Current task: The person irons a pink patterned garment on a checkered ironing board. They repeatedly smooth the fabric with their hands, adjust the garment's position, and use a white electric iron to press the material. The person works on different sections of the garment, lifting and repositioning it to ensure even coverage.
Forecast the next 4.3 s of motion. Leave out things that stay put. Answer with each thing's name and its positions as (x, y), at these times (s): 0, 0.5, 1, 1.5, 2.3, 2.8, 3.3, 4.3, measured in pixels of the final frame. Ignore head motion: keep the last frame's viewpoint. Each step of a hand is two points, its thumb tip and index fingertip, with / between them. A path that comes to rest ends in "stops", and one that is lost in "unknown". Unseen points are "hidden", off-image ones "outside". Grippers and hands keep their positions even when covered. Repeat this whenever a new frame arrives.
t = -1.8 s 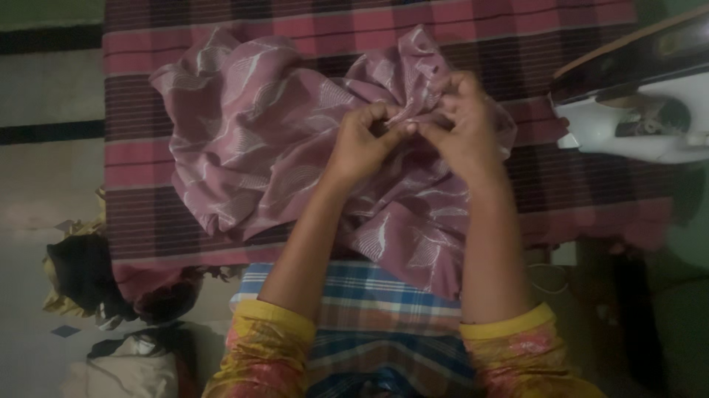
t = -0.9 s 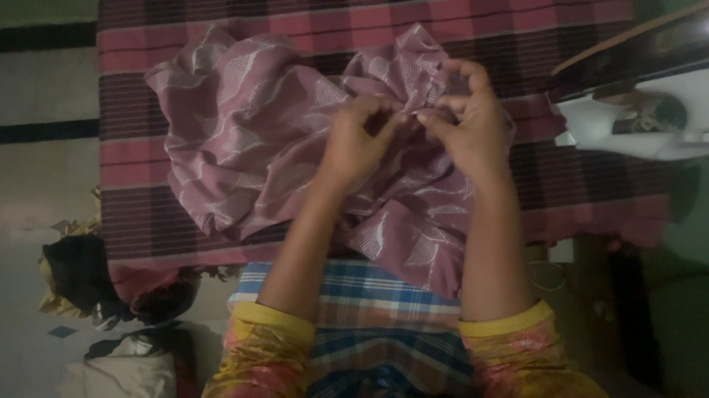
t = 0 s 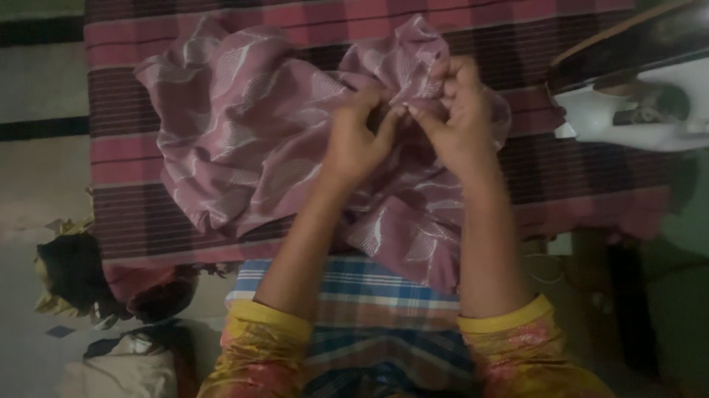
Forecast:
left hand: (398, 111)/(389, 104) (408, 116)/(392, 100) (402, 117)/(388, 109) (408, 140)/(394, 126) (392, 108)/(402, 98) (388, 97)/(391, 85) (392, 93)/(400, 80) (399, 96)/(397, 72)
right hand: (413, 107)/(432, 71) (434, 155)/(437, 86) (446, 116)/(445, 99) (439, 110)/(437, 92) (435, 139)/(437, 103) (440, 124)/(443, 106) (445, 132)/(445, 117) (438, 124)/(437, 111)

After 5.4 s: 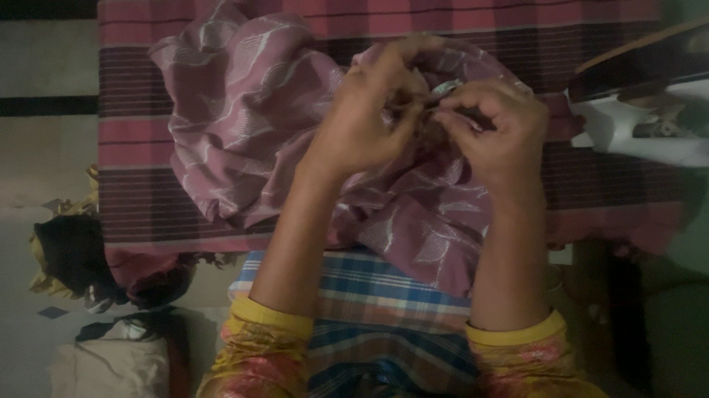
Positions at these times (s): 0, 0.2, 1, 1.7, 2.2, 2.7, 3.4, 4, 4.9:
pink leaf-patterned shirt: (312, 133) (310, 133) (313, 132) (318, 132) (325, 133) (343, 149) (323, 134) stops
left hand: (418, 105)/(430, 46) (419, 105)/(436, 50) (413, 110)/(422, 74) (415, 99)/(415, 54) (413, 92)/(403, 73) (372, 78)/(367, 36) (434, 103)/(433, 89) (442, 107)/(436, 104) (446, 113)/(448, 103)
right hand: (435, 110)/(451, 102) (440, 110)/(448, 97) (444, 113)/(444, 94) (437, 102)/(442, 83) (442, 95)/(446, 76) (488, 85)/(479, 51) (472, 124)/(466, 106) (466, 111)/(478, 114) (462, 113)/(478, 108)

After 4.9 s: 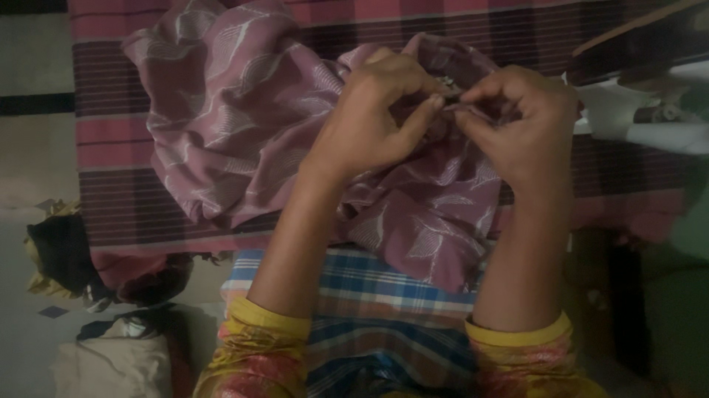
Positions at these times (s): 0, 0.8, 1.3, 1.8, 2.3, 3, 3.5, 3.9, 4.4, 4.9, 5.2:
pink leaf-patterned shirt: (310, 127) (315, 128) (310, 129) (305, 131) (338, 138) (327, 140) (335, 146) (327, 97) (331, 86) (325, 87) (314, 86)
left hand: (436, 105)/(438, 94) (436, 90)/(425, 73) (430, 83)/(424, 73) (420, 78)/(409, 27) (328, 95)/(318, 62) (255, 84)/(145, 44) (245, 98)/(214, 59) (167, 22)/outside (236, 103)/(151, 79) (105, 97)/(124, 63) (70, 129)/(75, 107)
right hand: (453, 104)/(470, 98) (447, 89)/(453, 57) (443, 89)/(445, 73) (454, 82)/(460, 44) (415, 86)/(445, 33) (382, 61)/outside (373, 88)/(377, 76) outside (359, 179)/(369, 139) (365, 207)/(374, 131) (380, 191)/(378, 121)

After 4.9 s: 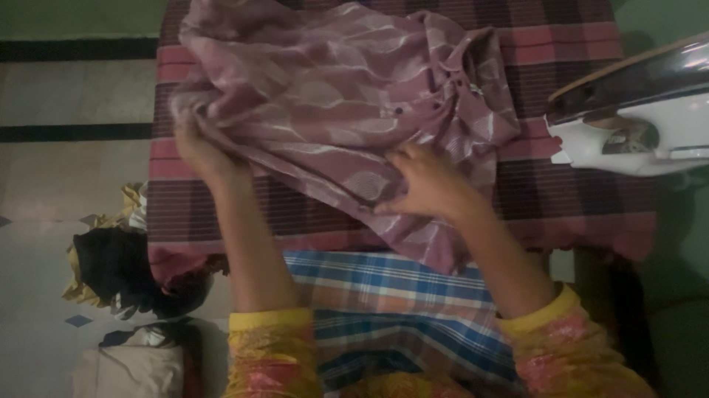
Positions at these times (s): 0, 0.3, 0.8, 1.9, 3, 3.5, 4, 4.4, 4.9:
pink leaf-patterned shirt: (354, 116) (344, 116) (350, 117) (346, 108) (356, 92) (358, 137) (365, 131) (366, 136) (364, 154)
left hand: (185, 116)/(201, 92) (156, 139)/(157, 124) (237, 139)/(173, 107) (335, 192)/(324, 183) (293, 80)/(286, 63) (265, 183)/(240, 158) (366, 57)/(358, 68) (398, 51)/(402, 3) (415, 111)/(441, 21)
right hand: (382, 216)/(392, 153) (395, 203)/(396, 145) (391, 226)/(394, 172) (494, 101)/(499, 82) (434, 51)/(435, 33) (457, 158)/(451, 139) (461, 155)/(454, 140) (450, 166)/(441, 148) (459, 153)/(447, 133)

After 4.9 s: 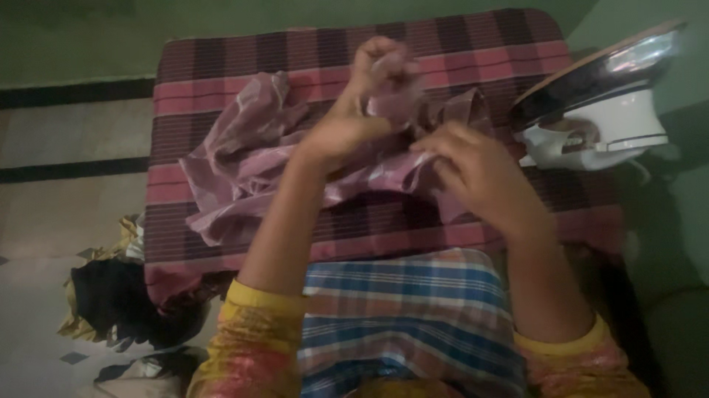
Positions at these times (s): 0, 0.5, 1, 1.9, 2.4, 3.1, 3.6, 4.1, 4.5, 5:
pink leaf-patterned shirt: (343, 171) (335, 176) (321, 153) (401, 122) (439, 122) (352, 124) (360, 94) (381, 110) (371, 125) (369, 129)
left hand: (389, 128)/(405, 46) (408, 150)/(414, 120) (385, 175)/(376, 151) (291, 140)/(306, 129) (323, 173)/(316, 154) (213, 150)/(202, 106) (228, 92)/(218, 73) (268, 55)/(264, 43) (284, 134)/(286, 133) (337, 167)/(353, 178)
right hand: (433, 165)/(420, 147) (426, 137)/(440, 117) (407, 161)/(422, 125) (540, 72)/(567, 39) (579, 65)/(630, 27) (451, 179)/(440, 165) (479, 99)/(476, 78) (388, 212)/(385, 180) (336, 208)/(335, 182) (343, 194)/(347, 154)

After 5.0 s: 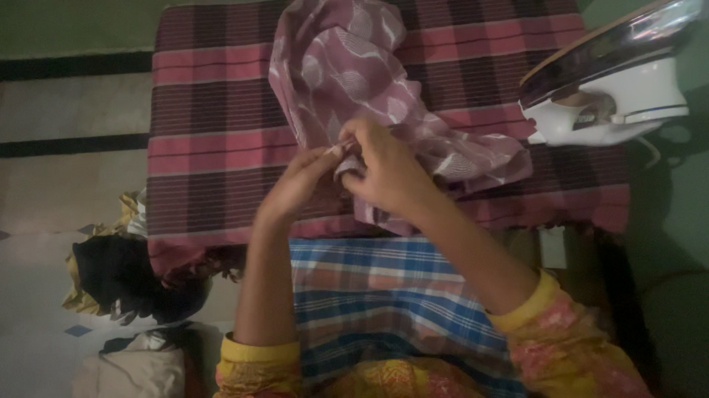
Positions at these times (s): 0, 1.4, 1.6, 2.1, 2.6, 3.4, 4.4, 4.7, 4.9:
pink leaf-patterned shirt: (371, 105) (348, 132) (347, 133) (347, 134) (344, 138) (324, 123) (285, 148) (289, 141) (298, 132)
left hand: (337, 144)/(354, 157) (260, 181)/(241, 177) (238, 164)/(235, 168) (228, 180)/(212, 163) (196, 168)/(180, 144) (361, 188)/(347, 135) (109, 158)/(115, 153) (86, 76)/(91, 75) (57, 31)/(64, 31)
right hand: (344, 173)/(347, 131) (447, 191)/(444, 142) (461, 167)/(462, 130) (452, 181)/(456, 130) (471, 174)/(450, 143) (377, 190)/(377, 144) (422, 99)/(420, 88) (398, 137)/(415, 109) (432, 165)/(440, 136)

